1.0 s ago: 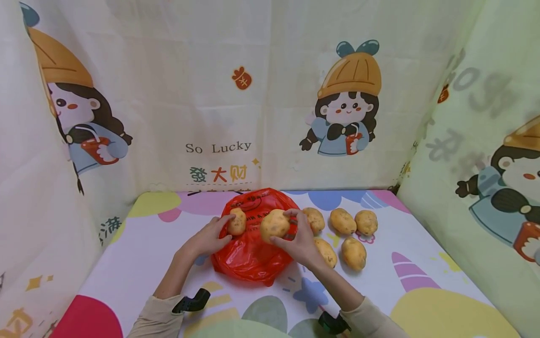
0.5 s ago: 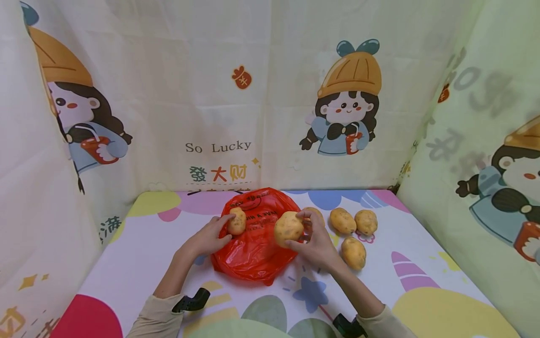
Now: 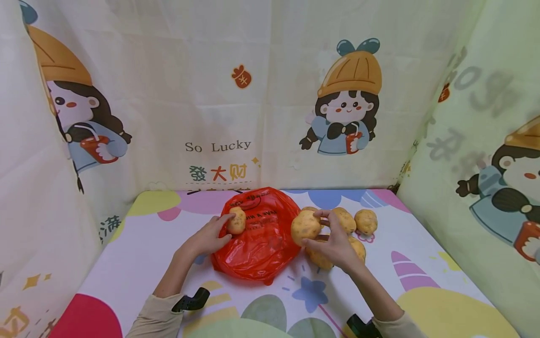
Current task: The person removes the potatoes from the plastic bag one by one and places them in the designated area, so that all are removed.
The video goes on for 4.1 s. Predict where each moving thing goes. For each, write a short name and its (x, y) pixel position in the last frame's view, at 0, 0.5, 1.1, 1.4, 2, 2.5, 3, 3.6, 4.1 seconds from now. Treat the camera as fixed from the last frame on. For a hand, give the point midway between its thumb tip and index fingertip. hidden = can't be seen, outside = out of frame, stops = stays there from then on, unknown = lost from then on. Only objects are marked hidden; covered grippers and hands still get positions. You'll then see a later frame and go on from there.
yellow potato: (306, 228) (323, 228) (337, 229) (346, 228) (365, 227) (378, 236) (381, 245) (379, 252) (379, 252)
right hand: (310, 229) (329, 229) (344, 229) (352, 229) (371, 230) (385, 238) (388, 246) (383, 253) (383, 253)

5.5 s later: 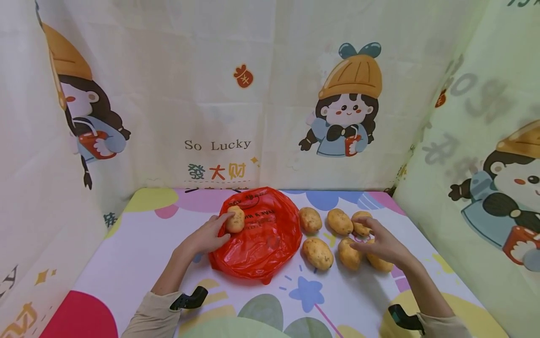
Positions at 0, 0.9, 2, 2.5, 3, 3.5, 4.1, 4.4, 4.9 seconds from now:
right hand: (353, 235) (325, 227) (292, 229) (277, 228) (266, 227) (257, 228) (250, 222) (245, 222) (239, 223)

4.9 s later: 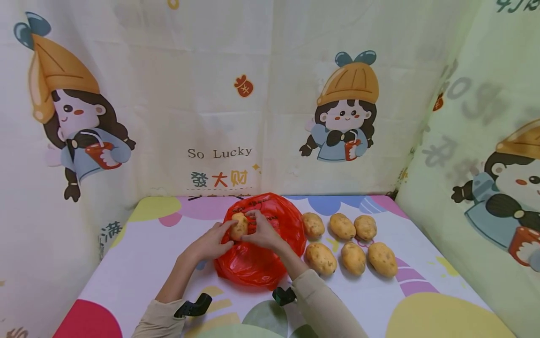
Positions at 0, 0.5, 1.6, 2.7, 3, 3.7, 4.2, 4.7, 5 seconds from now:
yellow potato: (239, 226) (239, 226) (241, 227) (252, 230) (256, 232) (265, 236) (276, 236) (289, 235) (298, 234)
right hand: (241, 228) (236, 227) (237, 229) (251, 233) (255, 235) (266, 241) (278, 240) (292, 240) (300, 239)

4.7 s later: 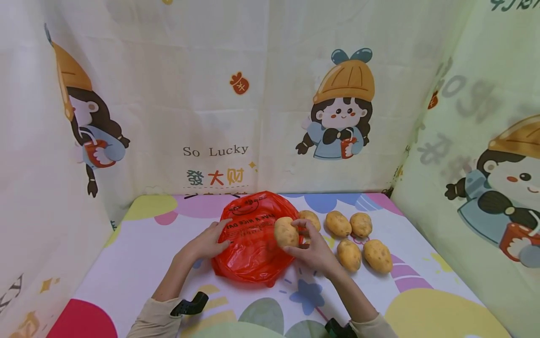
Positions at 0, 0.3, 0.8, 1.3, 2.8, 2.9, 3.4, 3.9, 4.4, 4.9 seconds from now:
yellow potato: (286, 233) (294, 232) (305, 231) (318, 234) (362, 237) (365, 238) (377, 237) (392, 241) (400, 245) (406, 251)
right hand: (288, 238) (297, 237) (308, 236) (322, 236) (367, 238) (369, 238) (383, 241) (399, 245) (407, 250) (413, 254)

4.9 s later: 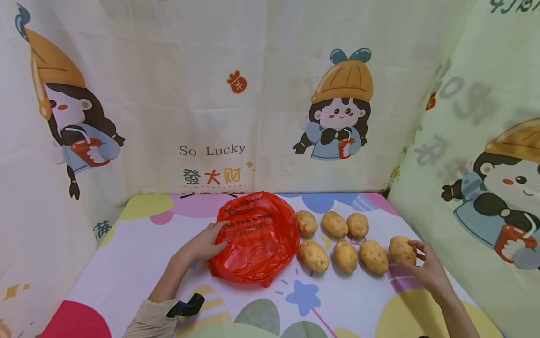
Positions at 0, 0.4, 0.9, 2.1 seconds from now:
right hand: (408, 255) (406, 257) (406, 257) (371, 235)

